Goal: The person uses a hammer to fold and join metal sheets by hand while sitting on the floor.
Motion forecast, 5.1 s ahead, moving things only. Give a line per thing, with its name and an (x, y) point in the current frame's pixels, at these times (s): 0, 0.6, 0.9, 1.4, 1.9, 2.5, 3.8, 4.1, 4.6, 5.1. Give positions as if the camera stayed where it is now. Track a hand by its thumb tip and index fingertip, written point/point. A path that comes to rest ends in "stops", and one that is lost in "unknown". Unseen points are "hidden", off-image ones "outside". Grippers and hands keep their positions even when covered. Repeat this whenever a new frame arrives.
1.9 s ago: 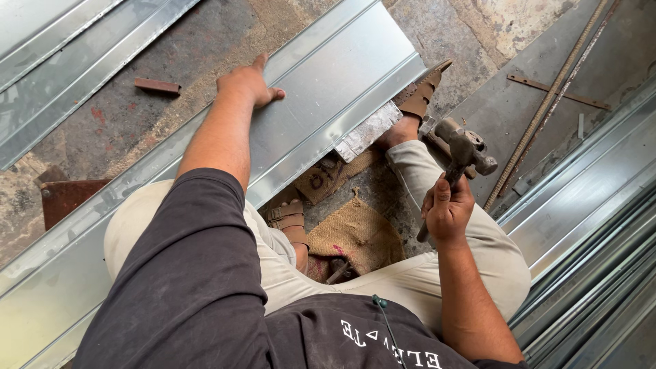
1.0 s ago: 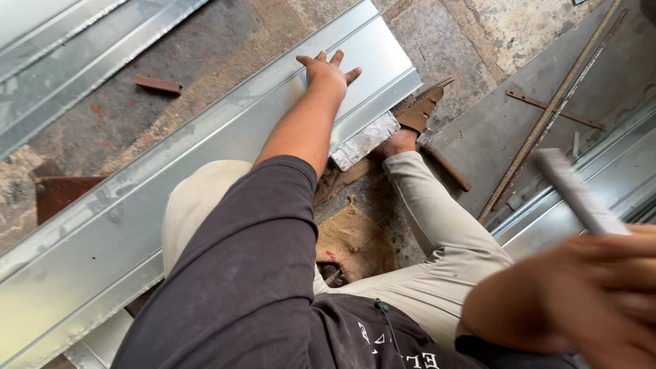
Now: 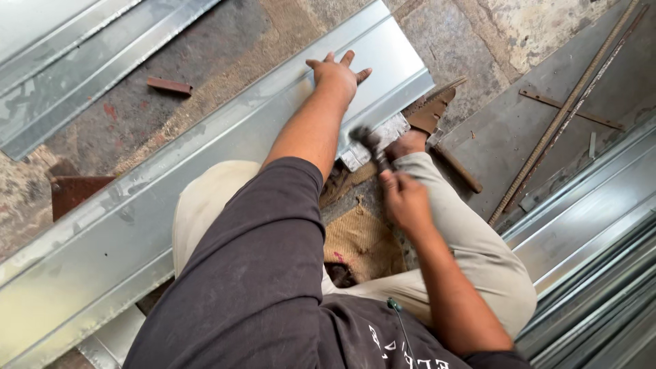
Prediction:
ball-peen hammer: (379, 159) (390, 158) (609, 170) (439, 131) (393, 151) (453, 186) (427, 159) (440, 153) (451, 148) (454, 151)
long galvanized metal sheet: (190, 159) (192, 158) (189, 154) (192, 154) (185, 153) (185, 147) (180, 147) (167, 158) (104, 189) (134, 181)
left hand: (342, 115)/(371, 67) (338, 118)/(370, 69) (335, 112)/(367, 67) (336, 110)/(370, 65) (332, 111)/(367, 69) (330, 111)/(365, 70) (313, 74)/(305, 29) (271, 85)/(255, 84) (231, 106)/(215, 94) (356, 114)/(332, 56)
right hand: (390, 172)/(394, 181) (399, 165)/(400, 171) (555, 194)/(516, 190) (452, 157)/(438, 179) (405, 168)/(406, 168) (439, 170)/(429, 166) (438, 175)/(422, 193) (446, 172)/(428, 188) (451, 169)/(432, 184) (449, 171)/(433, 187)

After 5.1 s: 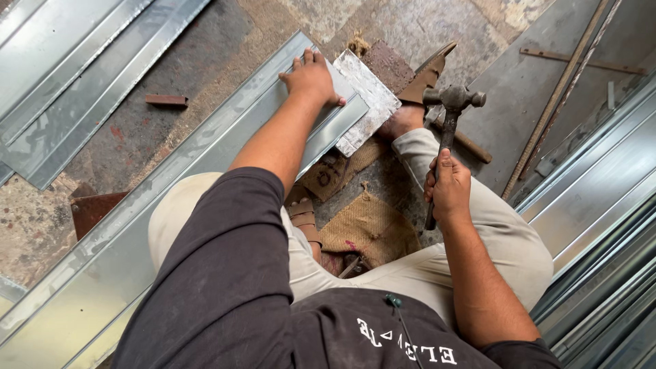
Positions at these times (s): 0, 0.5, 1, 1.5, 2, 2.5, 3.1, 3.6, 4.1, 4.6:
ball-peen hammer: (449, 128) (596, 200) (417, 115) (393, 138) (579, 217) (584, 162) (501, 102) (399, 133) (403, 136) (595, 147)
right hand: (446, 150)/(433, 169) (617, 242)/(574, 184) (420, 136)/(421, 151) (413, 158)/(415, 157) (541, 207)/(520, 161) (550, 184)/(530, 163) (461, 155)/(454, 154) (405, 164)/(411, 168) (412, 166)/(414, 158) (554, 166)/(536, 139)

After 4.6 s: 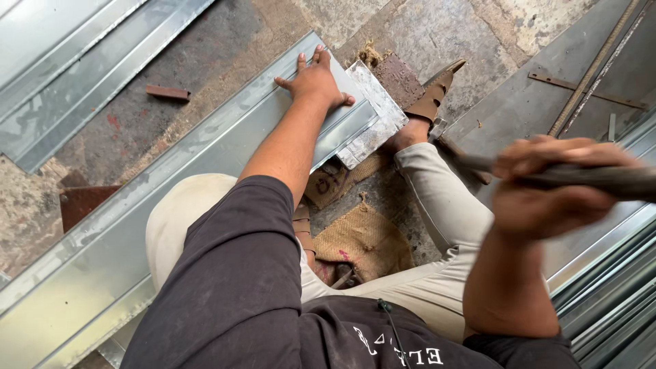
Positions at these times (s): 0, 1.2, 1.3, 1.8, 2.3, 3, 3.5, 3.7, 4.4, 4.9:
ball-peen hammer: (605, 179) (435, 188) (437, 185) (425, 189) (428, 182) (510, 178) (553, 125) (405, 137) (398, 136) (442, 155)
long galvanized metal sheet: (147, 193) (127, 366) (127, 366) (127, 366) (128, 203) (144, 196) (143, 188) (142, 186) (145, 182) (154, 174)
left hand: (354, 104)/(321, 46) outside outside outside (351, 103)/(367, 72) (343, 110)/(360, 82) (344, 108)/(361, 78) (345, 104)/(361, 76) (347, 105)/(365, 76) (350, 104)/(368, 75)
right hand: (563, 194)/(546, 165) (426, 182)/(428, 195) (425, 183)/(427, 196) (415, 186)/(418, 199) (422, 187)/(420, 199) (460, 170)/(458, 159) (516, 161)/(491, 156) (401, 149)/(406, 148) (405, 148)/(404, 153) (431, 160)/(428, 155)

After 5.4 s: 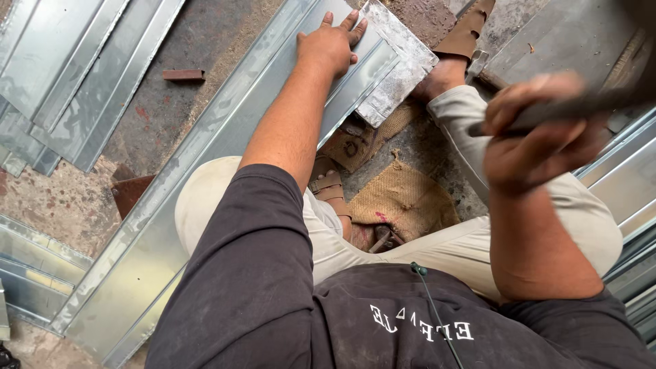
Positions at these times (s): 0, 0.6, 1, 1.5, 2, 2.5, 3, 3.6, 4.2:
ball-peen hammer: (594, 103) (571, 82) (422, 67) (389, 104) (421, 129) (485, 127) (412, 95) (442, 86) hidden
long galvanized metal sheet: (178, 166) (179, 167) (170, 173) (171, 176) (175, 176) (175, 175) (162, 178) (168, 171) (194, 160)
left hand: (346, 58)/(366, 22) (333, 56)/(367, 22) (322, 57)/(362, 25) (336, 57)/(362, 22) (330, 52)/(366, 21) (327, 48)/(368, 20) (316, 46)/(326, 21) (238, 52)/(224, 64) (295, 45)/(254, 38)
right hand: (543, 133)/(525, 103) (517, 113)/(488, 99) (428, 93)/(429, 97) (396, 123)/(400, 122) (414, 139)/(415, 123) (440, 144)/(442, 123) (416, 121)/(418, 130) (438, 107)/(431, 114) unknown

